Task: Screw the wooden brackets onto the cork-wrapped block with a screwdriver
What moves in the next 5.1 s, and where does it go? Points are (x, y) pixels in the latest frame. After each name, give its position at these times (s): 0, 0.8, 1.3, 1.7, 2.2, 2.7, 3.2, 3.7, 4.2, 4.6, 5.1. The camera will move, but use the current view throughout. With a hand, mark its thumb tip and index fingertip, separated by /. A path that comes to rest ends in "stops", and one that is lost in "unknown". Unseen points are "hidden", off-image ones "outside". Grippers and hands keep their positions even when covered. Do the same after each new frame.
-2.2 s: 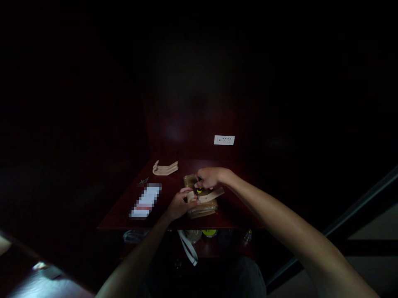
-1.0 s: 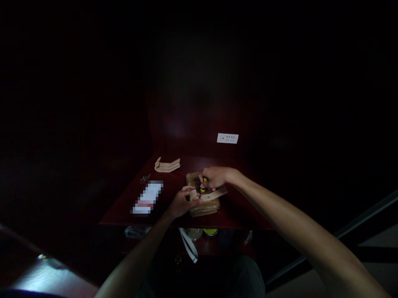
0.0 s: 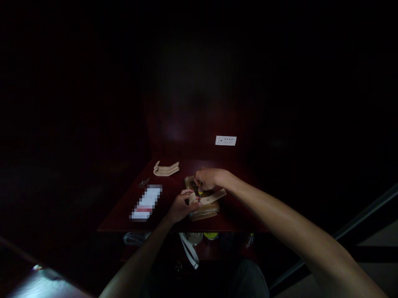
right hand: (201, 192)/(200, 187) (203, 196)/(201, 192) (198, 196)/(202, 191) (199, 188)/(200, 187) (201, 189)/(200, 182) (198, 185)/(192, 178) (203, 180)/(194, 173) (205, 178)/(197, 172) (206, 177)/(199, 172) stops

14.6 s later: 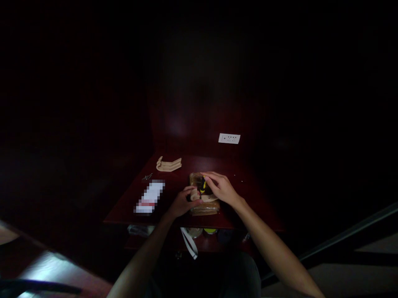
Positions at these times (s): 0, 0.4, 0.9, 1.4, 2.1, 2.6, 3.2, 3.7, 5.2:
right hand: (206, 179)/(199, 173) (206, 181)/(198, 173) (206, 181)/(199, 175) (205, 179)/(199, 175) (200, 183)/(200, 182) (204, 190)/(198, 188) (203, 188)/(203, 186) (205, 190)/(201, 186) (202, 190)/(200, 186)

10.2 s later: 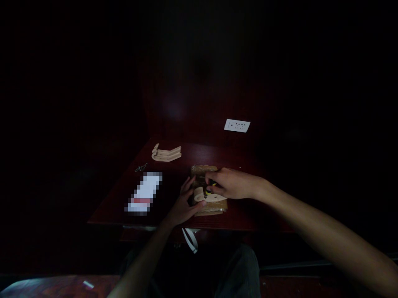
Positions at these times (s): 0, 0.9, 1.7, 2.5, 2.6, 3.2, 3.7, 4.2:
yellow and black screwdriver: (209, 186) (214, 188) (217, 189) (216, 192) (216, 192) (228, 178) (226, 172) (224, 200)
wooden hook bracket: (211, 197) (212, 199) (214, 200) (213, 201) (213, 201) (221, 201) (218, 198) (211, 198)
cork-wrapped block: (208, 191) (208, 191) (208, 191) (208, 191) (208, 191) (213, 195) (210, 181) (211, 179)
left hand: (203, 203)/(204, 188) (204, 203)/(204, 190) (206, 205)/(205, 192) (206, 206)/(205, 194) (206, 205)/(205, 194) (210, 204)/(198, 181) (210, 203)/(205, 192) (210, 203)/(206, 195)
right hand: (210, 190)/(209, 188) (215, 191)/(212, 189) (218, 191)/(215, 191) (218, 195)/(216, 193) (218, 195)/(216, 192) (237, 182)/(235, 182) (237, 174)/(230, 173) (231, 203)/(227, 200)

